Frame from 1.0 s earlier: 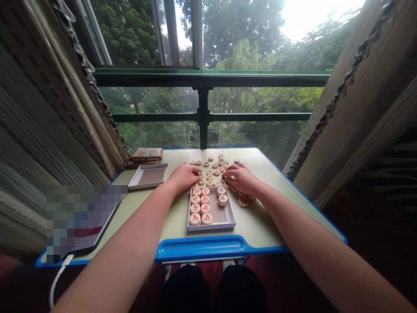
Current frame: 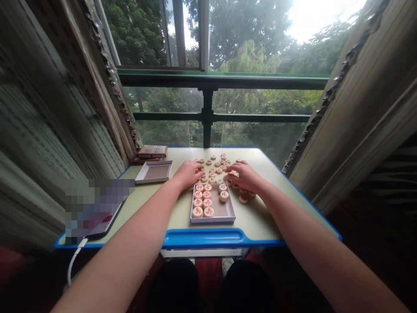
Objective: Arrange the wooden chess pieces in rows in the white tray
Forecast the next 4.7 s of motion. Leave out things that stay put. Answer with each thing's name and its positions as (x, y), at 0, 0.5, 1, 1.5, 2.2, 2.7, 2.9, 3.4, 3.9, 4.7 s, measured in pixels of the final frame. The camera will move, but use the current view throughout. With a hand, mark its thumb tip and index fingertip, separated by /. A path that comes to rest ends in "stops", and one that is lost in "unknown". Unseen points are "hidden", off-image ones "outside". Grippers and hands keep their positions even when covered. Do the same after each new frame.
left hand: (204, 172)/(205, 169) (201, 172)/(206, 171) (206, 172)/(208, 171) (212, 174)/(212, 176) (201, 168)/(208, 166) (201, 167)/(209, 165) (204, 169)/(210, 169) (203, 169)/(208, 170) (199, 167)/(206, 163) (195, 161)/(202, 160)
right hand: (228, 174)/(226, 173) (231, 174)/(228, 174) (222, 179)/(217, 180) (223, 178)/(215, 179) (227, 173)/(218, 175) (227, 172)/(222, 171) (226, 173)/(220, 173) (227, 173)/(223, 173) (234, 170)/(228, 168) (229, 169)/(226, 168)

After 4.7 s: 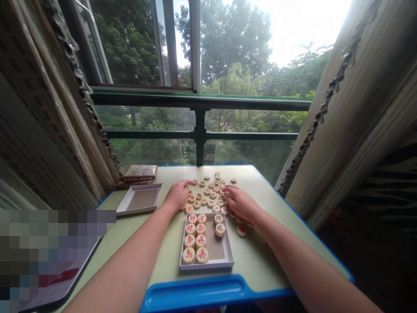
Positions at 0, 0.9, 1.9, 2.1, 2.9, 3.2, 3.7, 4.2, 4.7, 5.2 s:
round wooden chess piece with black character: hidden (213, 180) (219, 252) (220, 252) (221, 246) (220, 242) stops
left hand: (187, 185)/(194, 182) (197, 180)/(198, 190) (205, 188)/(201, 196) (201, 185)/(199, 193) (195, 183)/(193, 191) (194, 184)/(192, 191) (193, 185)/(192, 191) (202, 198)/(203, 200) (184, 190)/(193, 188) (180, 193)/(189, 189)
right hand: (223, 194)/(220, 192) (214, 180)/(211, 178) (220, 261)/(217, 266) (223, 261)/(219, 265) (223, 257)/(220, 258) (223, 256)/(221, 256) (227, 245)/(221, 243) (223, 194)/(217, 195) (231, 195)/(227, 195) (233, 205)/(228, 201)

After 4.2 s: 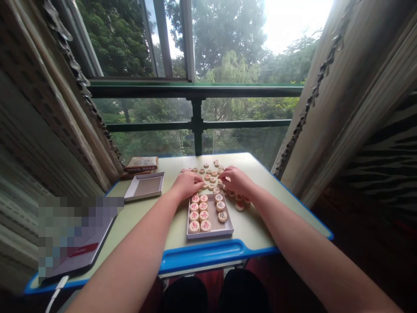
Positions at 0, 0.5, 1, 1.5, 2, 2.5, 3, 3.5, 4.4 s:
round wooden chess piece with black character: hidden hidden hidden hidden hidden hidden (191, 175) (204, 175) (223, 200)
left hand: (204, 182)/(204, 183) (186, 175)/(194, 174) (182, 178)/(190, 175) (181, 177)/(188, 170) (192, 179)/(193, 176) (190, 178)/(194, 176) (191, 179)/(194, 176) (204, 177)/(201, 172) (206, 179)/(203, 182)
right hand: (222, 177)/(217, 178) (230, 177)/(226, 178) (231, 186)/(227, 183) (228, 180)/(220, 179) (224, 180)/(219, 182) (222, 181)/(216, 182) (222, 182)/(217, 183) (214, 185)/(209, 179) (222, 203)/(219, 194)

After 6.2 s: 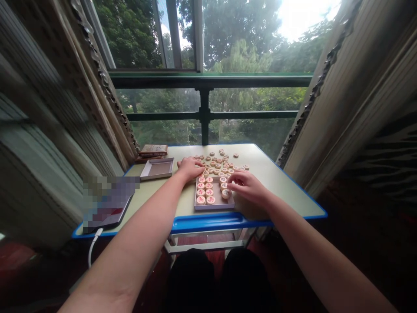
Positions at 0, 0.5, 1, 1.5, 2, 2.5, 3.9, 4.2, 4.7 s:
round wooden chess piece with black character: hidden (204, 166) (219, 169) (222, 174) (230, 197) (228, 200) stops
left hand: (204, 169)/(203, 168) (208, 167)/(204, 166) (220, 169)/(219, 167) (220, 166)/(217, 167) (213, 160)/(207, 164) (227, 185)/(217, 184) (199, 152)/(193, 158) (195, 149)/(189, 155) (195, 149)/(189, 155)
right hand: (228, 185)/(228, 187) (228, 169)/(228, 172) (222, 173)/(221, 165) (223, 178)/(224, 173) (228, 203)/(232, 196) (229, 204)/(230, 197) (229, 204)/(230, 197) (229, 204)/(229, 197) (228, 205)/(229, 205)

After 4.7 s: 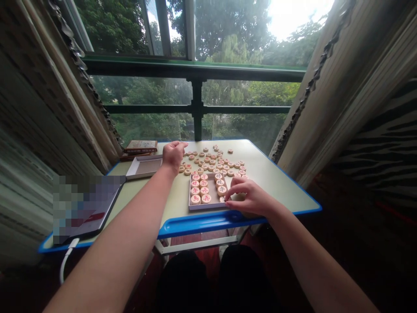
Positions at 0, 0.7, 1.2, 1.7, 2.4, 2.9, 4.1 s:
round wooden chess piece with black character: hidden (227, 172) (229, 178) (224, 181) (223, 195) stops
left hand: (187, 143)/(181, 149) (197, 152)/(190, 159) (202, 159)/(195, 166) (201, 160)/(195, 166) (198, 159)/(192, 166) (198, 159)/(192, 166) (191, 161)/(193, 159)
right hand: (225, 203)/(226, 202) (228, 177)/(224, 174) (229, 181)/(229, 179) (225, 186)/(226, 180) (225, 201)/(226, 195) (227, 201)/(226, 197) (232, 171)/(225, 172)

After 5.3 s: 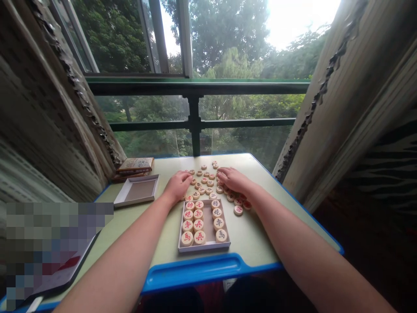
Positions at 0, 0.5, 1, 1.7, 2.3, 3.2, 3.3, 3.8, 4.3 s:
round wooden chess piece: hidden (229, 175) (206, 180) (206, 184) (205, 187) (193, 173) stops
left hand: (191, 177)/(194, 179) (191, 178)/(193, 180) (202, 179)/(202, 180) (208, 188)/(207, 185) (206, 185)/(205, 190) (195, 174)/(193, 176) stops
right hand: (218, 174)/(217, 172) (229, 176)/(227, 174) (209, 183)/(205, 176) (206, 188)/(204, 182) (206, 192)/(202, 183) (231, 176)/(224, 174) (223, 179)/(218, 179) (221, 178)/(218, 179) (215, 182)/(214, 180)

